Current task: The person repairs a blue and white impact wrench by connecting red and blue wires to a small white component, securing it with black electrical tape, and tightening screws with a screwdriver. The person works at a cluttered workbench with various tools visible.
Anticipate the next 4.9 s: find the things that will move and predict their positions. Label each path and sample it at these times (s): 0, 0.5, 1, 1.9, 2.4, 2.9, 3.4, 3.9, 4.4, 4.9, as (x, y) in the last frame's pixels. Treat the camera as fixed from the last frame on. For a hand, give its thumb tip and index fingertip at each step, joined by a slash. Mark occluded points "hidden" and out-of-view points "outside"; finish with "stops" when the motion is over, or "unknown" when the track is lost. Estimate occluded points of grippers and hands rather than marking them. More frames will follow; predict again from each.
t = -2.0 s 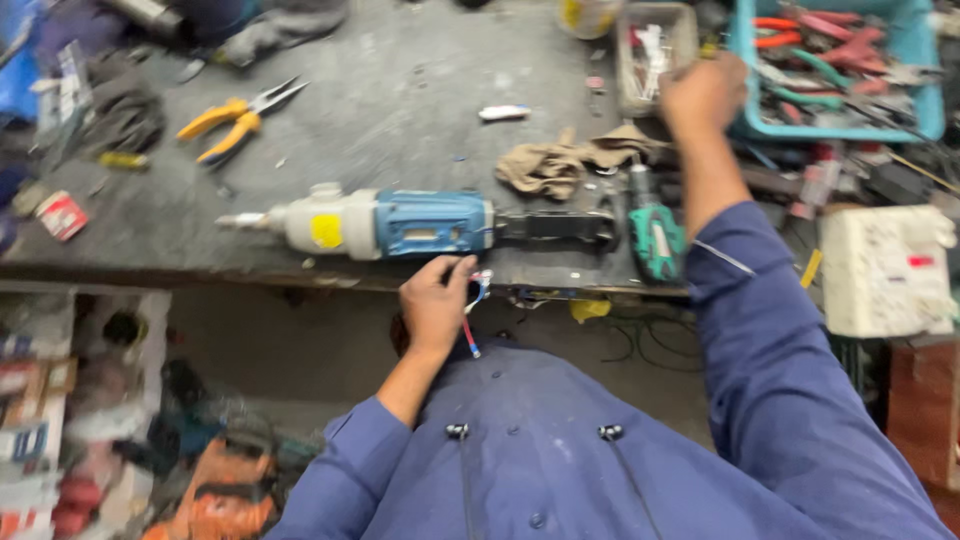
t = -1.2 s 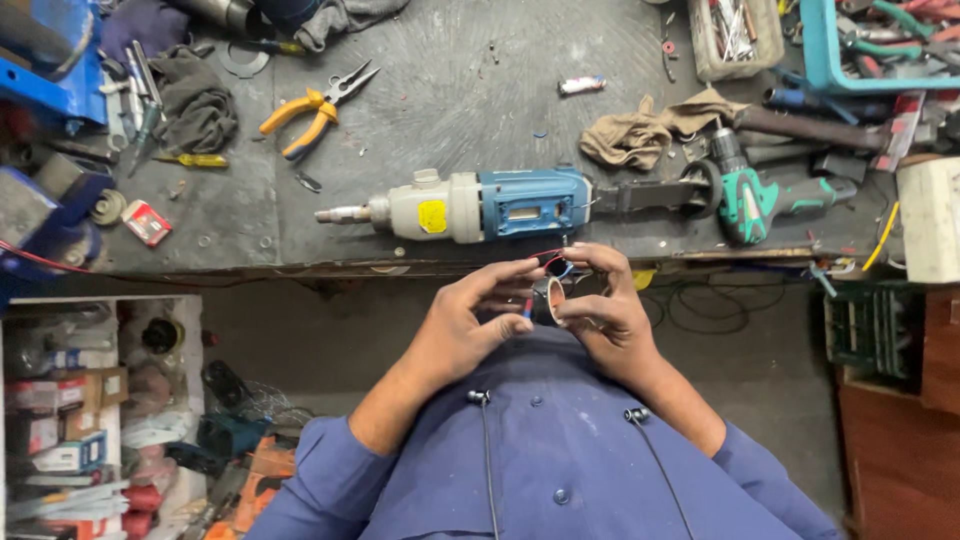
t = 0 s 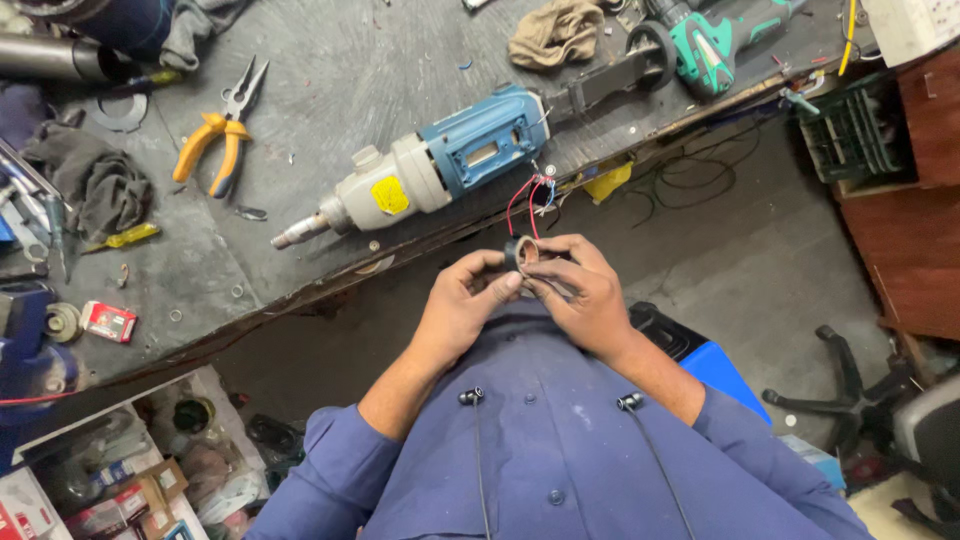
roll of black electrical tape: (521, 253) hidden hidden (508, 222) (516, 193) (516, 180) (540, 190) (538, 189) (524, 198) (508, 208)
small white switch with red and blue wires: (543, 186) (528, 196) (530, 208) (553, 199) (547, 210) (551, 217) (553, 229) (561, 219) (564, 215) (544, 220)
left hand: (518, 277)/(522, 262) (497, 227)/(492, 195) (492, 227)/(490, 214) (508, 251)/(499, 225) (520, 217)/(492, 208) (496, 220)/(509, 200) (521, 199)/(557, 171) (527, 230)/(521, 210) (515, 223)/(507, 215) (513, 226)/(496, 208)
right hand: (529, 283)/(529, 264) (539, 185)/(528, 178) (522, 191)/(508, 187) (523, 208)/(520, 202) (519, 223)/(514, 211) (527, 199)/(518, 213) (536, 208)/(535, 225) (548, 203)/(545, 216) (546, 198)/(542, 210) (526, 205)/(524, 207)

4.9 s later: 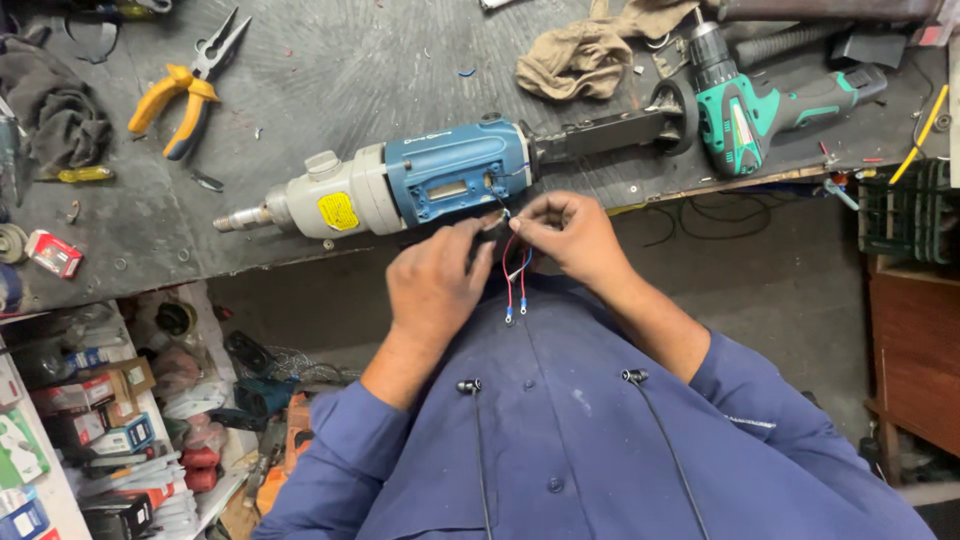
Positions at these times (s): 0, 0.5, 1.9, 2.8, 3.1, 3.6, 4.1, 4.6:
roll of black electrical tape: (490, 226) (488, 221) (530, 193) (523, 182) (513, 199) (498, 227) (517, 197) (533, 177)
small white switch with red and blue wires: (525, 247) (538, 233) (555, 235) (563, 224) (562, 225) (560, 221) (557, 227) (562, 217)
left hand: (491, 245)/(477, 224) (508, 245)/(489, 231) (511, 212)/(522, 168) (511, 210)/(506, 165) (497, 238)/(527, 195) (503, 224)/(508, 197) (503, 216)/(522, 179) (507, 235)/(527, 163)
right hand: (516, 222)/(515, 221) (509, 227)/(509, 221) (532, 229)/(543, 221) (537, 215)/(544, 211) (536, 220)/(544, 215) (526, 217)/(533, 209) (529, 223)/(534, 214) (535, 219)/(541, 210)

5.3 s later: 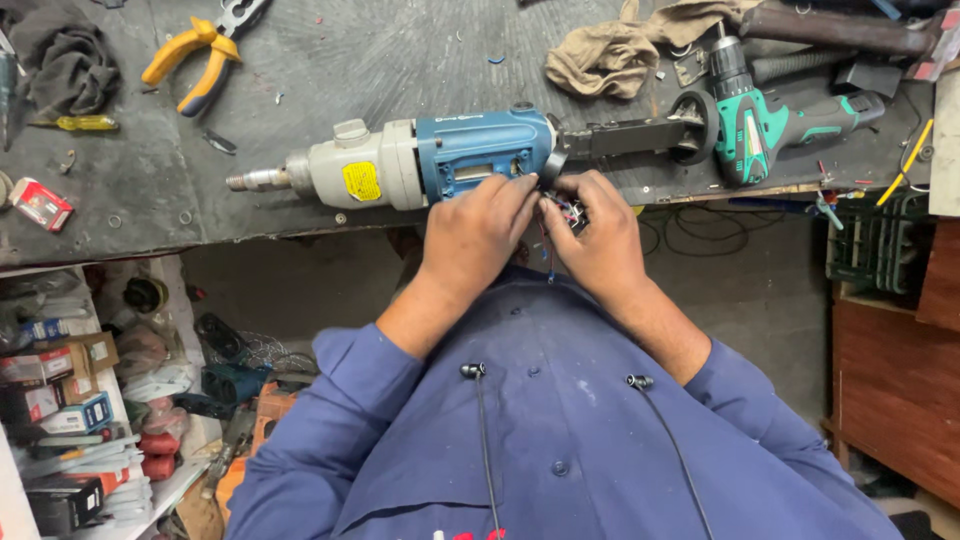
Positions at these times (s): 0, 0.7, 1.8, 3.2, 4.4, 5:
roll of black electrical tape: (552, 170) (550, 175) (566, 211) (510, 233) (543, 199) (495, 239)
small white switch with red and blue wires: (570, 213) (561, 223) (562, 252) (549, 255) (547, 251) (561, 251)
left hand: (533, 200)/(532, 177) (511, 231)/(516, 220) (564, 187)/(560, 181) (507, 267)/(503, 221) (500, 243)/(543, 204) (489, 274)/(495, 214)
right hand: (546, 205)/(557, 189) (539, 205)/(552, 196) (551, 228)/(565, 225) (541, 234)/(538, 221) (536, 238)/(546, 235) (538, 231)/(545, 229)

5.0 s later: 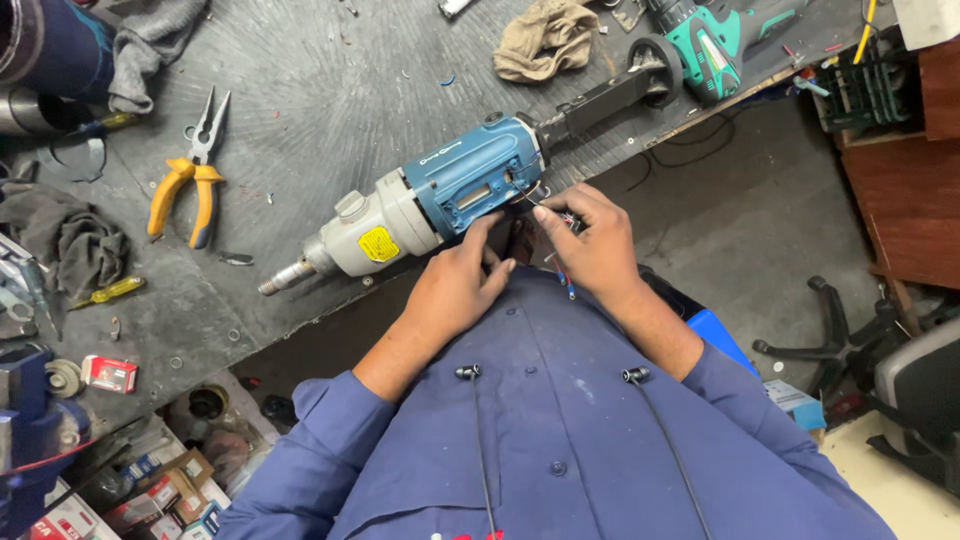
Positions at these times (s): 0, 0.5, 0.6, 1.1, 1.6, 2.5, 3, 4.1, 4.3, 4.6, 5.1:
roll of black electrical tape: (504, 235) (514, 215) (514, 213) (527, 204) (540, 195) hidden hidden hidden hidden hidden hidden
small white switch with red and blue wires: (570, 224) (569, 218) (569, 217) (573, 235) (565, 234) (540, 247) (519, 241) (545, 212) (545, 214) (545, 214) (537, 216)
left hand: (511, 269)/(496, 213) (495, 249)/(505, 209) (493, 242)/(498, 213) (556, 179)/(579, 169) (516, 211)/(548, 198) (493, 215)/(511, 210) (488, 218)/(499, 224) (514, 205)/(510, 204) (519, 200)/(511, 210) (532, 211)/(524, 213) (514, 202)/(500, 199)
right hand: (542, 214)/(547, 209) (543, 209)/(543, 208) (542, 210)/(541, 210) (547, 224)/(550, 213) (543, 220)/(538, 226) (517, 217)/(512, 224) (504, 215)/(500, 207) (502, 188)/(499, 198) (500, 185)/(496, 193) (506, 183)/(501, 189) (519, 186)/(507, 197)

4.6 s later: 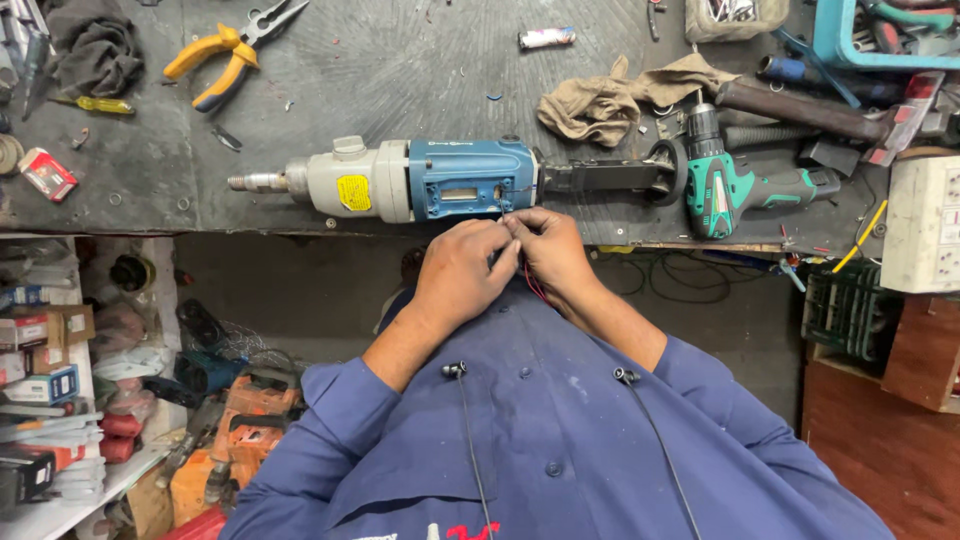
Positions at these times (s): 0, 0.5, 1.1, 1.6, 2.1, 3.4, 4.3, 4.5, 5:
small white switch with red and blue wires: (525, 264) (516, 261) (546, 257) (541, 260) (515, 260) (507, 260) (493, 264) stops
left hand: (512, 251)/(505, 249) (497, 229)/(487, 221) (430, 174)/(420, 180) (441, 190)/(431, 194) (420, 173)/(428, 184) (509, 282)/(513, 261) (469, 236)/(476, 226) (471, 244)/(476, 219) (458, 241)/(463, 231)
right hand: (506, 218)/(499, 222) (514, 226)/(500, 231) (521, 237)/(525, 234) (539, 237)/(543, 229) (536, 225)/(521, 228) (516, 290)/(516, 283) (515, 294)/(507, 293) (506, 297)/(505, 299) (504, 286)/(510, 274)

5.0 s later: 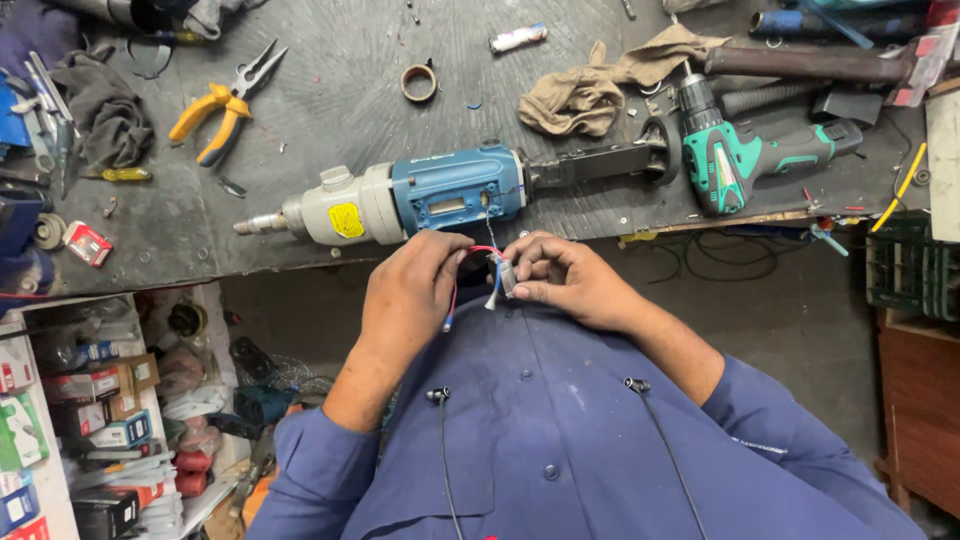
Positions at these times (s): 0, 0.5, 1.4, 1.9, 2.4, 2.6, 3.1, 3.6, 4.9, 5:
small white switch with red and blue wires: (504, 274) (503, 274) (502, 278) (515, 278) (509, 279) (490, 276) (480, 257) (463, 262) (429, 253) (436, 249)
left hand: (462, 252)/(465, 242) (458, 247)/(483, 264) (480, 261)/(488, 262) (491, 296)/(503, 281) (468, 265)/(496, 281) (473, 263)/(490, 256) (494, 238)/(495, 236) (499, 267)/(487, 248) (450, 250)/(445, 227) (458, 252)/(446, 221)
right hand: (518, 291)/(522, 278) (514, 297)/(517, 239) (510, 277)/(499, 258) (532, 276)/(525, 231) (527, 291)/(522, 286) (519, 309)/(507, 299) (576, 200)/(564, 182) (529, 244)/(504, 236) (510, 187)/(505, 174) (517, 190)/(516, 176)

